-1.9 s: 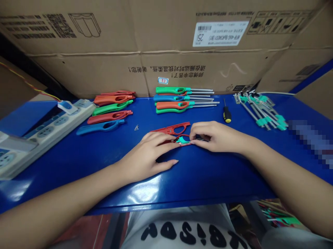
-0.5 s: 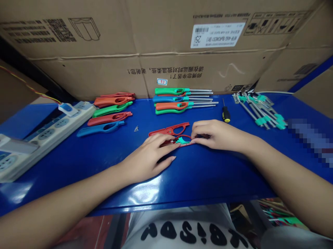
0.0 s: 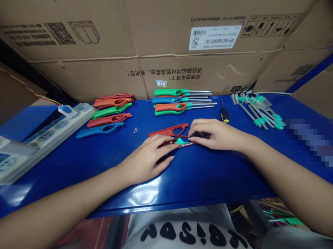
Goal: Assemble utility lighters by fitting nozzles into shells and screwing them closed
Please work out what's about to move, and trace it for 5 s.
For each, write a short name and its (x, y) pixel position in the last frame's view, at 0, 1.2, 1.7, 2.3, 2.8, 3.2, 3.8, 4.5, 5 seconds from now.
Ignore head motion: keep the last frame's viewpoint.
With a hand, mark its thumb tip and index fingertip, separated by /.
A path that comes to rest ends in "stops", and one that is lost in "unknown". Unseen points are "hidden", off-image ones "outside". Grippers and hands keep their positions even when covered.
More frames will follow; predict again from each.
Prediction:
red lighter shell half: (169, 131) (171, 135) (172, 143) (173, 143) (172, 144) (172, 144) (172, 143) (174, 140) (174, 138)
left hand: (172, 157)/(181, 147) (165, 143)/(169, 131) (166, 151)/(169, 143) (165, 151)/(167, 144) (167, 151)/(167, 143) (163, 152)/(165, 145) (171, 151)/(167, 150) (169, 149)/(173, 140) (169, 146)/(172, 138)
right hand: (191, 138)/(188, 139) (186, 134)/(182, 126) (184, 147)/(178, 137) (184, 148)/(178, 137) (184, 149)/(177, 137) (184, 147)/(178, 136) (185, 142)/(187, 141) (187, 141)/(188, 138) (187, 140)/(189, 137)

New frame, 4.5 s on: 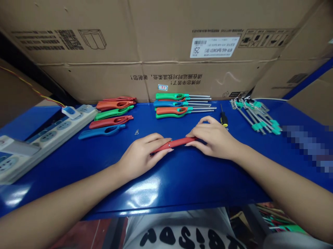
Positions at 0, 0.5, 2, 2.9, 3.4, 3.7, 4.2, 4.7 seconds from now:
red lighter body with metal nozzle: (178, 145) (178, 143) (175, 148) (177, 145) (177, 145) (177, 141) (174, 137) (176, 144)
red lighter shell half: (174, 142) (174, 141) (172, 147) (173, 143) (173, 144) (173, 141) (169, 138) (171, 144)
left hand: (170, 151)/(174, 142) (169, 149)/(172, 141) (172, 157)/(174, 147) (168, 152)/(173, 142) (169, 152)/(173, 144) (170, 150)/(174, 140) (167, 146)/(171, 135) (173, 145)/(175, 150)
right hand: (187, 144)/(188, 141) (187, 143)/(189, 140) (184, 150)/(184, 145) (186, 141)/(185, 141) (184, 142)/(186, 140) (188, 139)/(186, 133) (201, 126)/(201, 125) (191, 139)/(191, 137)

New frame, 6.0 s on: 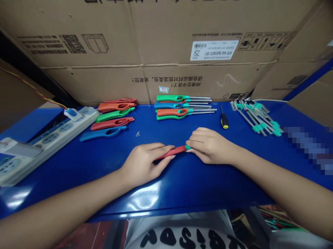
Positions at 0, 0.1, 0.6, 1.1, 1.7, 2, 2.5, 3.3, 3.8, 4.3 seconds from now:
red lighter body with metal nozzle: (178, 150) (178, 151) (180, 149) (185, 147) (173, 155) (173, 156) (172, 156) (184, 149) stops
red lighter shell half: (174, 151) (175, 151) (174, 149) (179, 146) (171, 154) (171, 155) (170, 155) (180, 148) stops
black and yellow screwdriver: (224, 120) (224, 120) (224, 118) (225, 108) (150, 128) (147, 130) (147, 130) (189, 112) stops
small metal screw: hidden hidden hidden hidden (132, 136) (132, 136) (132, 137) (163, 141) (165, 142) (166, 143)
left hand: (172, 158)/(176, 150) (173, 158)/(178, 149) (169, 155)/(170, 141) (166, 153)/(173, 142) (172, 162)/(175, 153) (172, 162)/(174, 155) (172, 162)/(174, 155) (171, 149)/(171, 138) (168, 145)/(169, 144) (168, 147)/(170, 146)
right hand: (188, 150)/(187, 148) (188, 149)/(189, 148) (214, 119)/(222, 114) (215, 108)/(214, 106) (157, 125)/(158, 124) (156, 129)/(157, 127) (155, 130)/(155, 128) (196, 95)/(194, 108) (195, 96)/(192, 110) (194, 97)/(192, 110)

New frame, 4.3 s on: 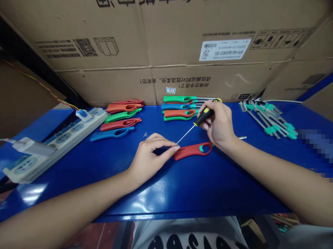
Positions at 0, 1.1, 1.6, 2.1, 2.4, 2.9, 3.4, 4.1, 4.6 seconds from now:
red lighter body with metal nozzle: (196, 150) (196, 150) (196, 150) (196, 150) (196, 150) (196, 150) (194, 151) (191, 155) (190, 155)
black and yellow screwdriver: (203, 116) (200, 118) (202, 119) (194, 129) (190, 128) (189, 127) (202, 119) (196, 124) (195, 128)
small metal screw: (175, 145) (177, 147) (180, 157) (182, 161) (186, 164) (185, 159) (187, 149) (184, 156) (184, 157)
left hand: (177, 148)/(179, 148) (179, 150)/(180, 150) (183, 159)/(183, 160) (186, 162)/(185, 164) (188, 166)/(187, 168) (186, 162)/(185, 158) (179, 159)/(185, 143) (182, 162)/(187, 150) (182, 162)/(189, 152)
right hand: (205, 98)/(202, 112) (200, 101)/(199, 113) (187, 116)/(198, 100) (185, 141)/(181, 111) (188, 134)/(177, 106) (188, 137)/(177, 108) (195, 128)/(200, 96) (189, 135)/(191, 105) (188, 138)/(188, 111)

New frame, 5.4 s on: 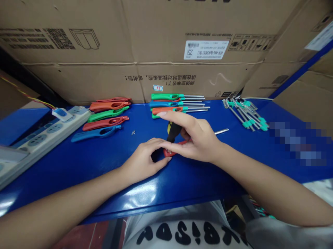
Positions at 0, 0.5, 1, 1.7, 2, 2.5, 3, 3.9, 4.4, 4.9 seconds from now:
red lighter body with metal nozzle: (171, 153) (174, 151) (177, 149) (179, 148) (177, 149) (179, 149) (180, 147) (178, 148) stops
red lighter shell half: (170, 152) (173, 151) (176, 148) stops
black and yellow screwdriver: (174, 129) (174, 128) (173, 124) (176, 124) (169, 125) (179, 126) (175, 122) (171, 127) (175, 128) (180, 129)
right hand: (165, 143)/(158, 115) (166, 141)/(158, 113) (170, 129)/(161, 106) (170, 130)/(166, 111) (172, 129)/(157, 108) (169, 132)/(163, 111) (179, 118)/(165, 103) (174, 127)/(159, 110) (169, 133)/(162, 119) (172, 133)/(164, 117)

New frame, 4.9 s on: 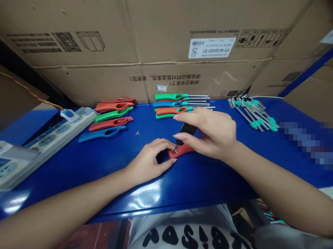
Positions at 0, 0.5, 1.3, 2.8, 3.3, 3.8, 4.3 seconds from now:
black and yellow screwdriver: (187, 130) (177, 129) (179, 128) (188, 130) (180, 130) (178, 122) (177, 124)
right hand: (178, 134)/(170, 117) (179, 130)/(164, 111) (183, 123)/(166, 111) (177, 133)/(173, 122) (182, 130)/(166, 115) (183, 119)/(166, 104) (178, 121)/(165, 109)

